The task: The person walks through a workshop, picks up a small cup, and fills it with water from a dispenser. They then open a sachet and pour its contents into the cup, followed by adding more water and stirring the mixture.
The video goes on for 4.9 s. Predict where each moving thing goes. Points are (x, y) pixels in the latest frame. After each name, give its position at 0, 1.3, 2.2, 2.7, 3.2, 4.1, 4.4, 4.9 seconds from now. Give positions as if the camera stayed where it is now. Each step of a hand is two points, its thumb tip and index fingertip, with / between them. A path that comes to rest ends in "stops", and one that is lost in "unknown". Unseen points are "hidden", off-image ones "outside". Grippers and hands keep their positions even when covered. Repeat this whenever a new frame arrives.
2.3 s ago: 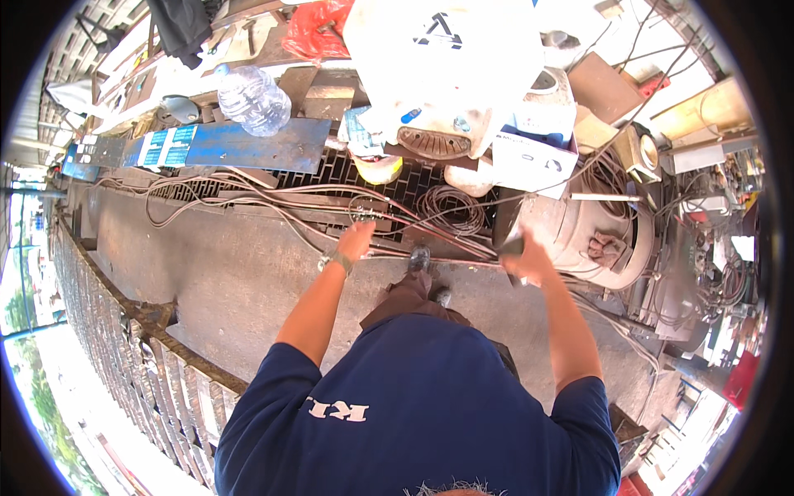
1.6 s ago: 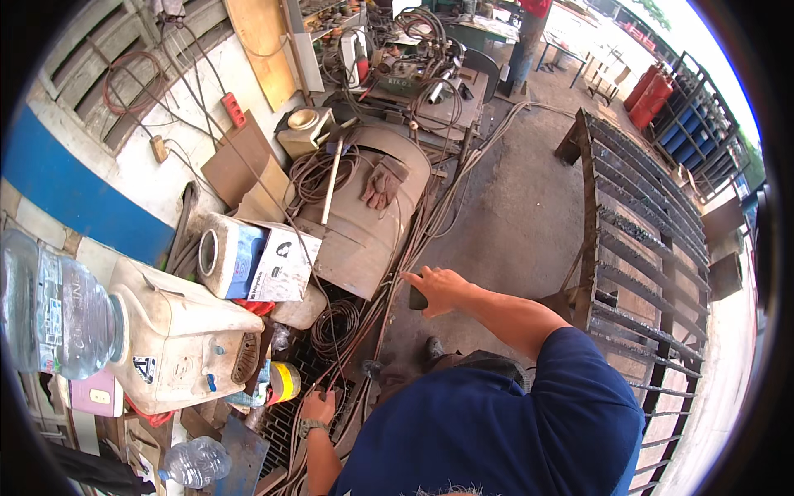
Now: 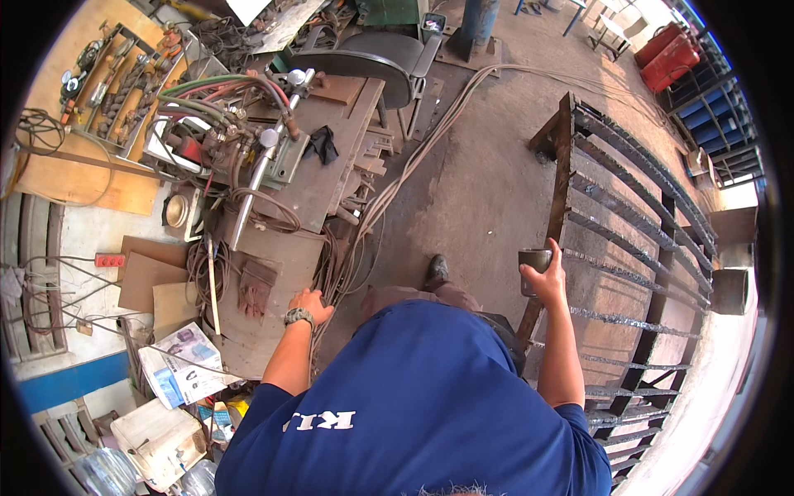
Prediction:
small dark cup: (533, 267) (348, 117) stops
round clear cup lid: hidden (376, 286) (345, 234) (334, 180) (337, 153) (341, 113) stops
left hand: (329, 288)/(323, 291) (353, 292)/(366, 285) (316, 249)/(336, 229) (335, 173)/(333, 186) (353, 155)/(329, 157) (386, 233)/(376, 239) (397, 243)/(384, 245) (411, 223)/(409, 228)
right hand: (525, 269)/(553, 240) (361, 129)/(344, 104) (356, 128)/(347, 97) (365, 177)/(339, 157) (370, 176)/(364, 175) (359, 124)/(358, 118) (383, 126)/(380, 126) (479, 191)/(474, 189)

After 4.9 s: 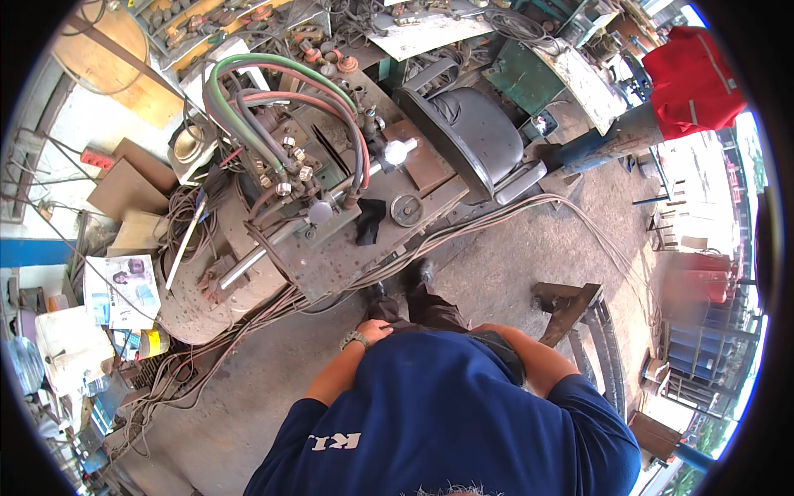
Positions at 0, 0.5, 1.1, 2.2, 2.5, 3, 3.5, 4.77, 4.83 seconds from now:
black and gold coffee sachet: hidden hidden hidden hidden hidden hidden (376, 311) (605, 212) (608, 211)
left hand: (393, 326)/(388, 322) (378, 346)/(384, 342) (461, 331)/(464, 327) (409, 340)/(408, 339) (400, 328)/(403, 328) (405, 316)/(398, 313) (379, 317)/(377, 306) (609, 204)/(606, 206) (612, 201)/(610, 204)
right hand: (465, 349)/(463, 334) (511, 310)/(517, 295) (544, 345)/(549, 339) (544, 327)/(546, 320) (545, 324)/(547, 316) (535, 329)/(538, 322) (546, 318)/(549, 307) (609, 227)/(602, 222) (615, 225)/(608, 221)

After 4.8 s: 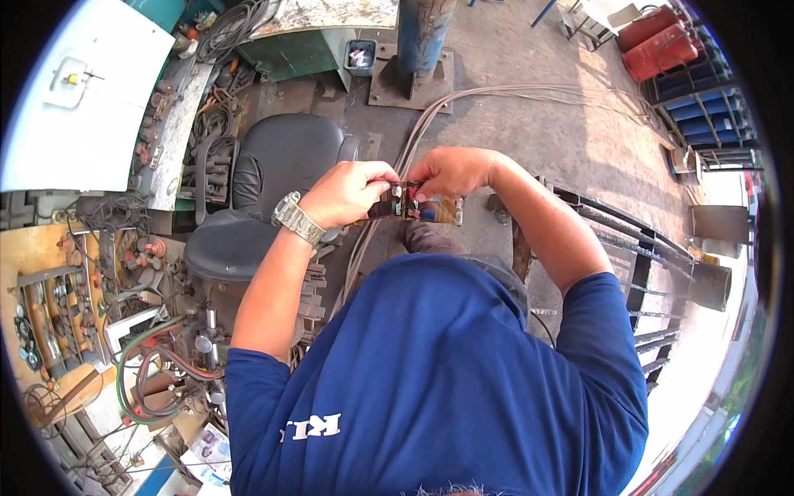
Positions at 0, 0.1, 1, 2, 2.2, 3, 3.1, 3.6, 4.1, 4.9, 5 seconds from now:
black and gold coffee sachet: (388, 202) (396, 189) (407, 17) outside hidden hidden hidden hidden hidden outside outside
black and gold coffee sachet: (438, 207) (444, 195) (442, 26) outside hidden hidden hidden hidden hidden hidden hidden
left hand: (382, 189)/(388, 187) (390, 171)/(396, 172) outside/(412, 7) unknown
right hand: (418, 205)/(408, 201) (428, 190)/(419, 187) (431, 8)/(437, 11) outside unknown

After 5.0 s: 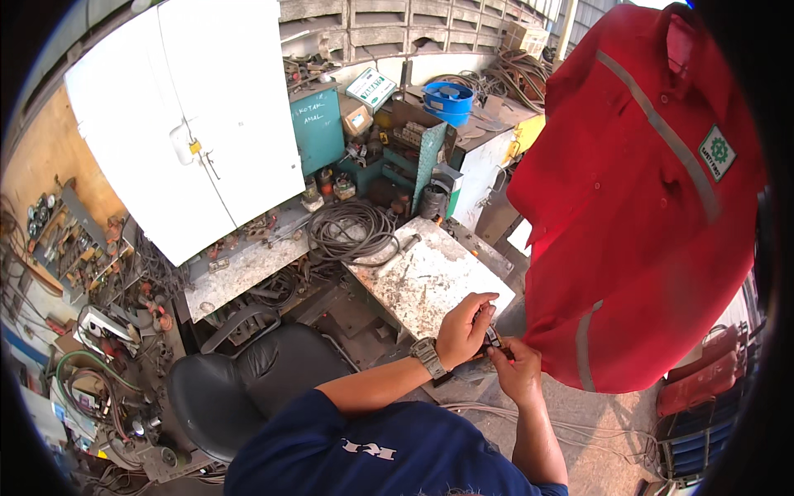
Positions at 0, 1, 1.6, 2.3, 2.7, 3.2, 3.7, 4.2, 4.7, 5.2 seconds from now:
black and gold coffee sachet: (491, 339) (430, 394) outside outside outside hidden hidden hidden hidden hidden
left hand: (492, 308)/(496, 296) (361, 472)/(363, 462) outside outside outside unknown
right hand: (491, 348)/(496, 340) (444, 413)/(449, 408) outside outside outside unknown

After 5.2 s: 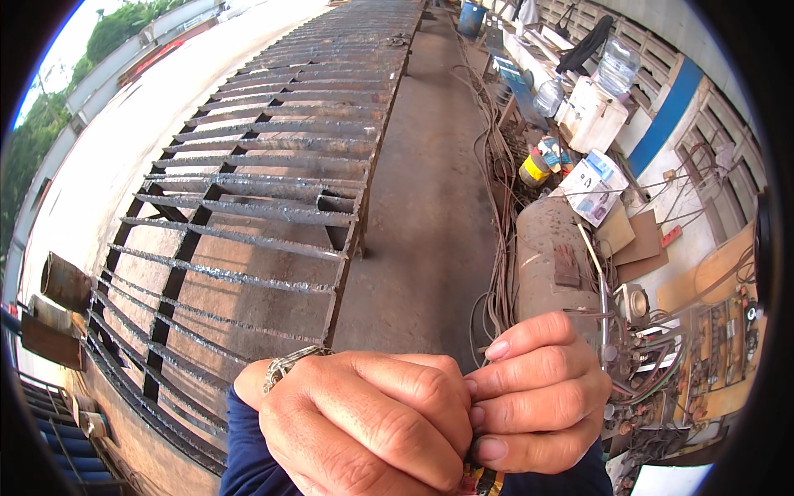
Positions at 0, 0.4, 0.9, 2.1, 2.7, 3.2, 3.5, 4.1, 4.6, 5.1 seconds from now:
black and gold coffee sachet: (479, 479) (482, 471) (502, 457) (505, 423) (537, 441) (545, 427) (545, 425) (511, 289) (502, 283) (505, 300)
left hand: outside (468, 485)/(433, 490) (456, 447)/(436, 455) (492, 440)/(491, 438) (485, 475)/(488, 459) (495, 434)/(496, 445) (495, 412)/(495, 432) (509, 263)/(509, 260) (511, 246)/(515, 250) (510, 252)/(513, 258)
right hand: (476, 449)/(479, 453) (479, 440)/(479, 448) (491, 425)/(496, 427) (519, 427)/(523, 428) (525, 420)/(531, 419) (528, 408)/(533, 405) (531, 420)/(539, 413) (523, 286)/(535, 262) (526, 258)/(533, 255) (521, 278)/(524, 273)

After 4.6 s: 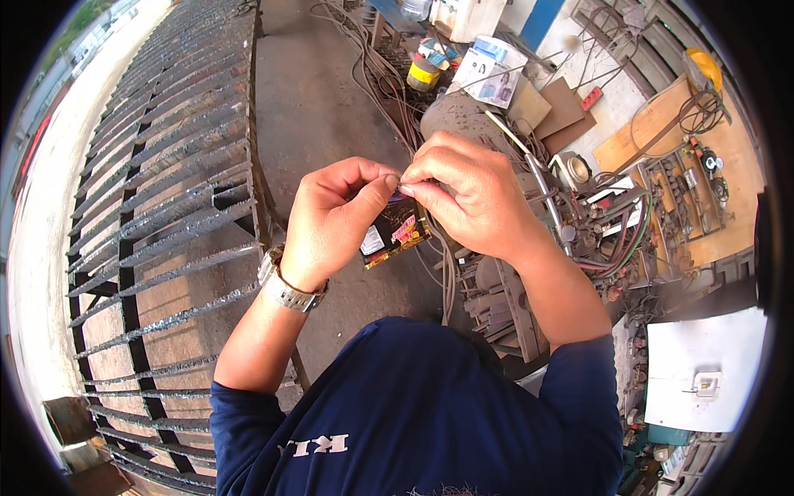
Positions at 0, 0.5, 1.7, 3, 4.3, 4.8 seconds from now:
black and gold coffee sachet: (395, 231) (412, 242) (446, 233) (479, 269) (550, 320) (547, 322)
left hand: (389, 181)/(397, 182) (398, 183)/(404, 188) (445, 224)/(445, 229) (476, 271)/(481, 261) (543, 320)/(545, 322) (540, 322)/(543, 318)
right hand: (413, 188)/(419, 182) (421, 210)/(421, 205) (485, 191)/(486, 193) (496, 293)/(494, 278) (534, 331)/(559, 321) (533, 327)/(550, 318)

